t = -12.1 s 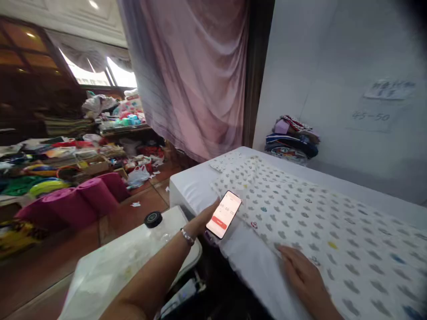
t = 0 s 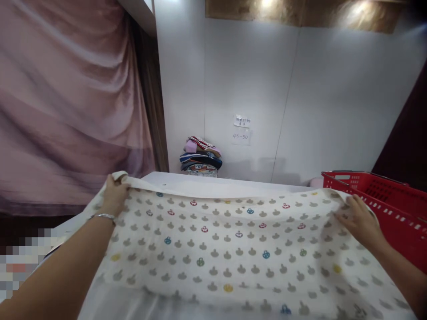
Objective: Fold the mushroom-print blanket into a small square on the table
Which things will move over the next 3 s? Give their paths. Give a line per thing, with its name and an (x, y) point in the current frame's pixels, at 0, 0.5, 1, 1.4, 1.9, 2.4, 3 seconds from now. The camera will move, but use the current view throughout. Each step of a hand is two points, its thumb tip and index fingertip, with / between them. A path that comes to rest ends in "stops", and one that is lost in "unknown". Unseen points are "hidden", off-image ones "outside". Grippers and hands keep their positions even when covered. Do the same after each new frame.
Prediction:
cream mushroom-print blanket: (227, 244) (228, 225) (226, 221) (229, 221) (230, 217) (228, 215) (230, 218)
right hand: (337, 210)/(345, 196) (300, 193)/(306, 186) (287, 204)/(285, 204) (257, 193)/(254, 193) (256, 184)/(255, 184) (245, 194)/(244, 191) (247, 188)/(245, 190)

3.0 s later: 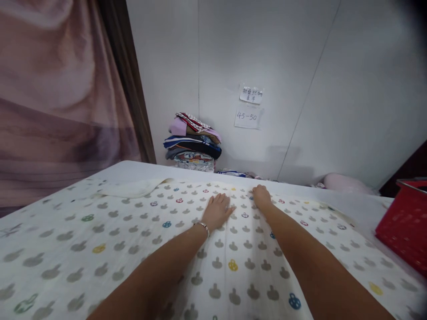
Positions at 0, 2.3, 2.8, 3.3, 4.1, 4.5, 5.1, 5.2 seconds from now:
cream mushroom-print blanket: (230, 242) (196, 277) (205, 281) (238, 279) (231, 285) (226, 280) (227, 281) (230, 283)
left hand: (232, 208)/(230, 199) outside unknown
right hand: (256, 192)/(253, 193) outside outside (384, 262)/(381, 252) (368, 260)/(360, 261) (357, 271)/(357, 276) (392, 273)/(383, 253) (404, 274)/(389, 250)

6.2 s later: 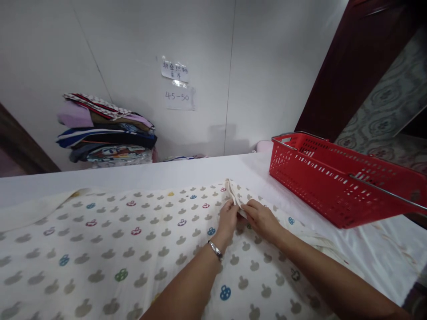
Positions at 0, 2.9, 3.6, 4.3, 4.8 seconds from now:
cream mushroom-print blanket: (160, 249) (160, 221) (166, 216) (166, 219) (167, 215)
left hand: (240, 206)/(242, 205) (224, 183)/(222, 184) (224, 181)/(223, 182) (222, 178)/(221, 179) (234, 186)/(235, 182)

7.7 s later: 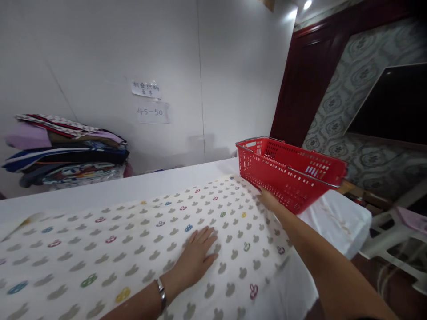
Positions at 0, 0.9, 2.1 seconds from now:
cream mushroom-print blanket: (133, 249) (119, 266) (123, 263)
left hand: (214, 255)/(218, 239) outside/(210, 297) outside/(212, 304)

